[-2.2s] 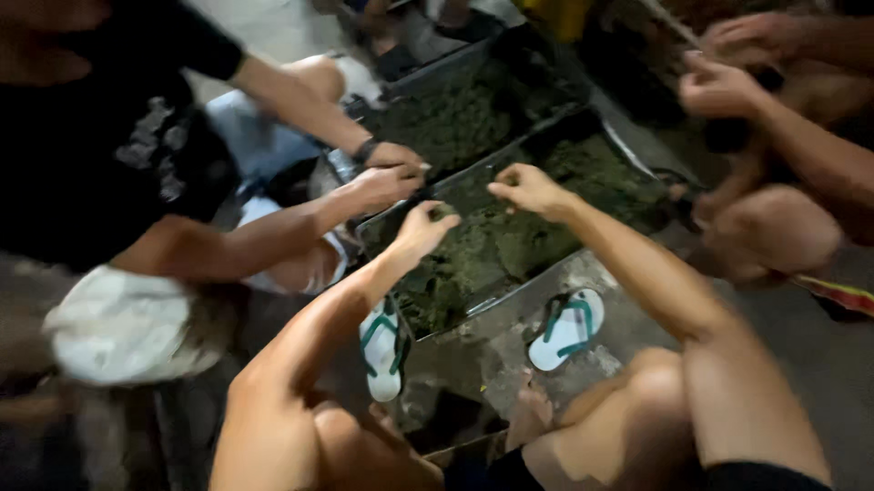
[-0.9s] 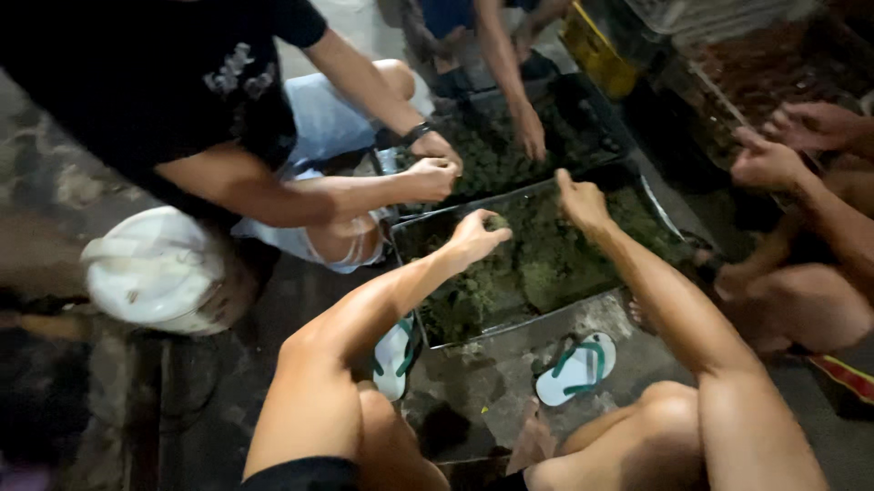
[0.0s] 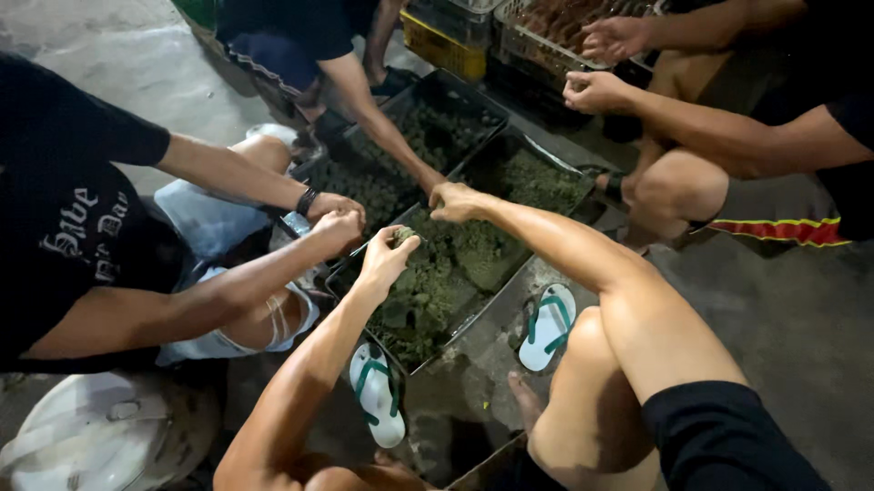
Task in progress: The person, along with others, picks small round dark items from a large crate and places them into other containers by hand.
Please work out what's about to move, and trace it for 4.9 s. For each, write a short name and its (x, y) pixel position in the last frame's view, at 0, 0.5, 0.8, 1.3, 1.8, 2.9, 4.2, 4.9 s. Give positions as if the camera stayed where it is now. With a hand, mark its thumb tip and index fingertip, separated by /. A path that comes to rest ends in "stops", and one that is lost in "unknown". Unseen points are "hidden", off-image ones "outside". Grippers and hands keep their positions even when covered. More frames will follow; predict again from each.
right hand: (434, 217)/(433, 204) (435, 196)/(433, 187) (434, 161)/(440, 193) (419, 180)/(424, 206) (419, 211)/(423, 219) (418, 190)/(417, 204) (420, 187)/(428, 198) (423, 206)/(425, 215)

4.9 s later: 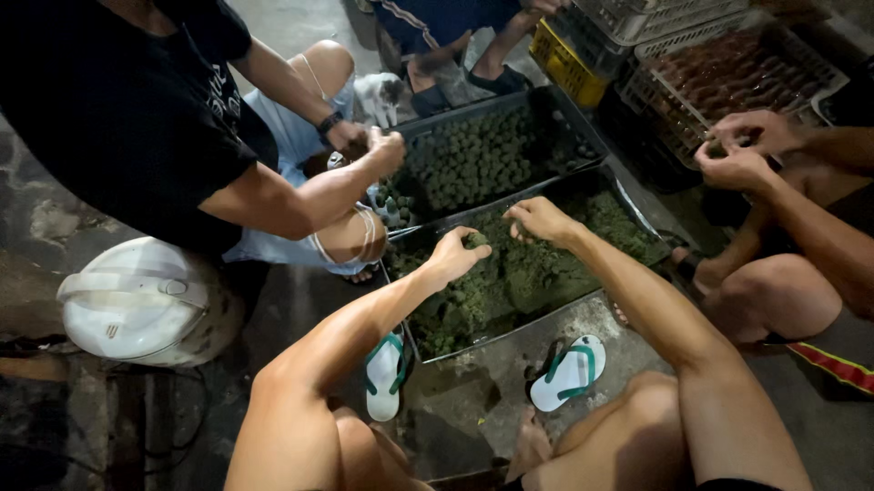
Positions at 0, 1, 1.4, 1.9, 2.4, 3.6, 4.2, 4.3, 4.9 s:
right hand: (510, 209)/(506, 218) (522, 198)/(515, 207) (522, 193)/(511, 217) (514, 207)/(514, 216) (509, 208)/(508, 220) (516, 193)/(517, 218) (510, 190)/(507, 210) (514, 184)/(505, 210) (509, 209)/(508, 217)

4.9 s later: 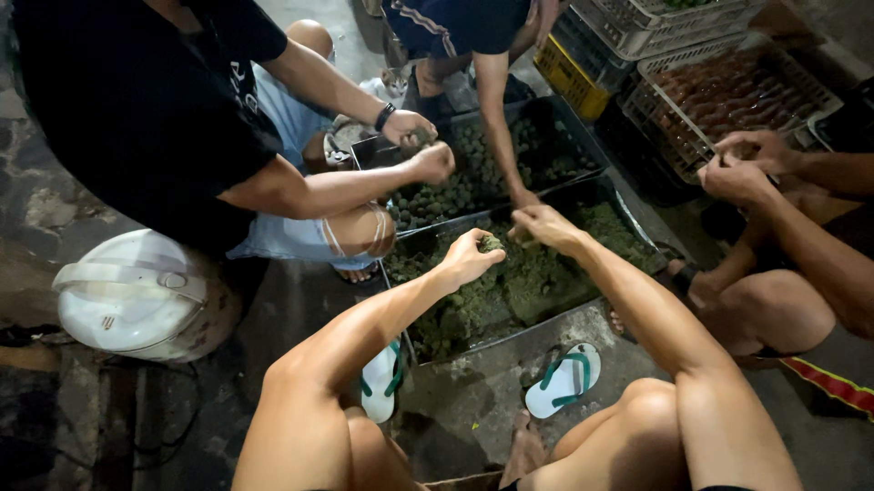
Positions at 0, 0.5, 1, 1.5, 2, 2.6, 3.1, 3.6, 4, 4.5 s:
right hand: (514, 213)/(512, 221) (517, 201)/(518, 216) (520, 204)/(508, 219) (516, 220)/(518, 220) (516, 227)/(521, 223) (515, 221)/(520, 232) (518, 217)/(516, 230) (507, 230)/(510, 246) (512, 221)/(518, 241) (506, 241)/(510, 249)

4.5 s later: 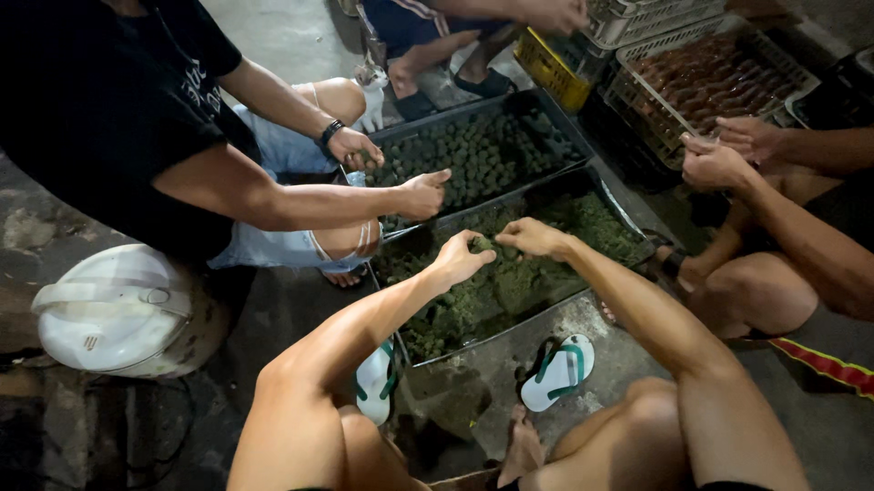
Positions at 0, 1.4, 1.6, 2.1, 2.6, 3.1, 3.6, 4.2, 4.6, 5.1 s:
small green paste ball: (509, 244) (519, 229) (518, 236) (518, 232) (519, 228) (528, 215) (514, 223) stops
right hand: (497, 238)/(502, 245) (512, 207)/(512, 222) (505, 218)/(505, 231) (525, 200)/(525, 224) (514, 210)/(509, 220) (522, 183)/(509, 203) (509, 200)/(505, 214) (510, 200)/(506, 215) (509, 205)/(512, 220) (504, 232)/(508, 222)

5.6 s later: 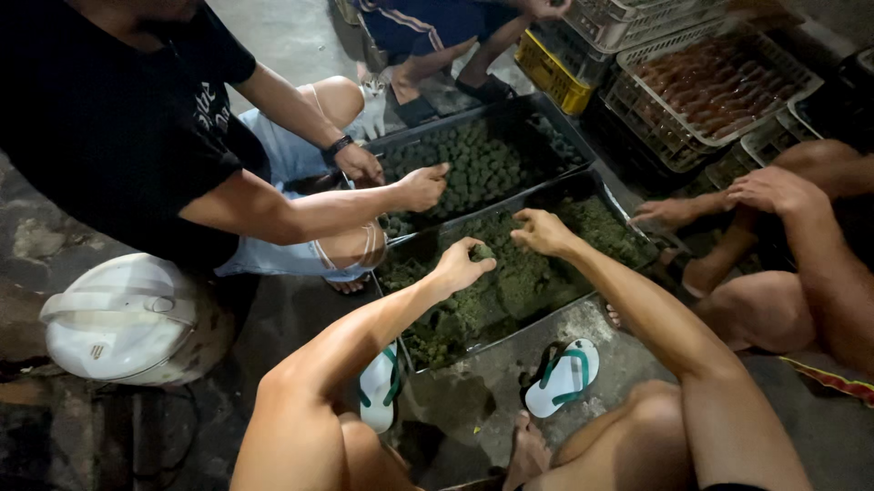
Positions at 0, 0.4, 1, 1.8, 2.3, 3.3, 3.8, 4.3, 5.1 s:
green paste lump: (481, 252) (480, 254) (482, 252) (482, 250) (482, 250) (475, 252) (475, 251) (473, 251) (475, 232)
small green paste ball: (522, 226) (524, 226) (526, 225) (520, 229) (519, 255) (507, 257) (524, 281) (527, 254) (514, 241)
left hand: (493, 264)/(482, 249) (494, 266)/(483, 249) (495, 265)/(483, 247) (494, 263)/(484, 247) (495, 262)/(484, 246) (490, 263)/(479, 248) (490, 262)/(478, 248) (489, 260)/(467, 246) (485, 244)/(463, 220)
right hand: (514, 236)/(517, 219) (517, 217)/(525, 220) (511, 227)/(524, 217) (511, 215)/(514, 234) (505, 248)/(503, 253) (496, 249)/(505, 264) (512, 278)/(520, 285) (519, 262)/(522, 257) (496, 231)/(488, 221)

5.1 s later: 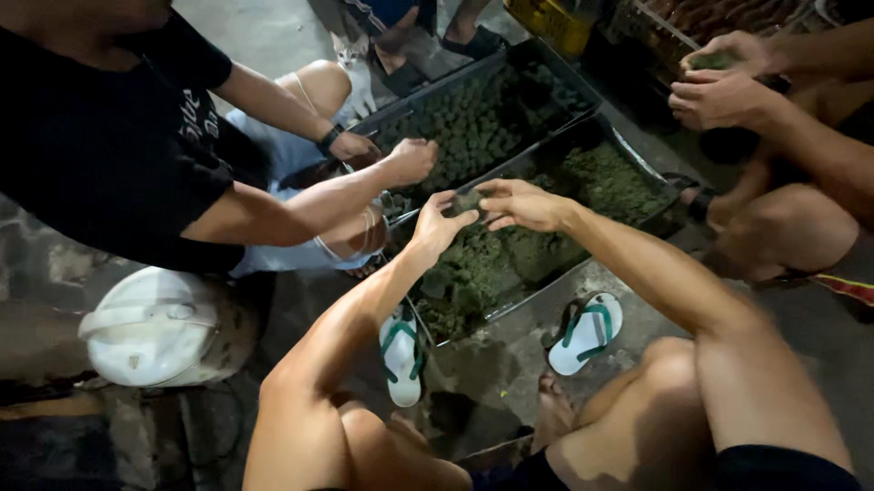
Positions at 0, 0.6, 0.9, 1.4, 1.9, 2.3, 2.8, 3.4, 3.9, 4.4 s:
green paste lump: (464, 203) (474, 200) (473, 204) (471, 202) (464, 224) (464, 214) (462, 210) (457, 208) (456, 208) (459, 216)
small green paste ball: (506, 209) (489, 198) (491, 197) (490, 194) (499, 203) (489, 203) (487, 209) (486, 210) (495, 207) hidden
left hand: (477, 214)/(453, 192) (481, 214)/(467, 190) (481, 215)/(463, 192) (479, 212)/(462, 198) (473, 215)/(473, 211) (482, 216)/(472, 214) (477, 207)/(475, 209) (471, 205)/(473, 204) (469, 209)/(465, 204) (471, 222)/(467, 216)
right hand: (483, 199)/(476, 191) (485, 202)/(478, 199) (485, 208)/(478, 201) (485, 203)/(485, 189) (491, 199)/(488, 192) (488, 202)/(481, 202) (483, 200)/(475, 200) (477, 205)/(470, 207) (490, 199)/(487, 198) (490, 184)/(494, 209)

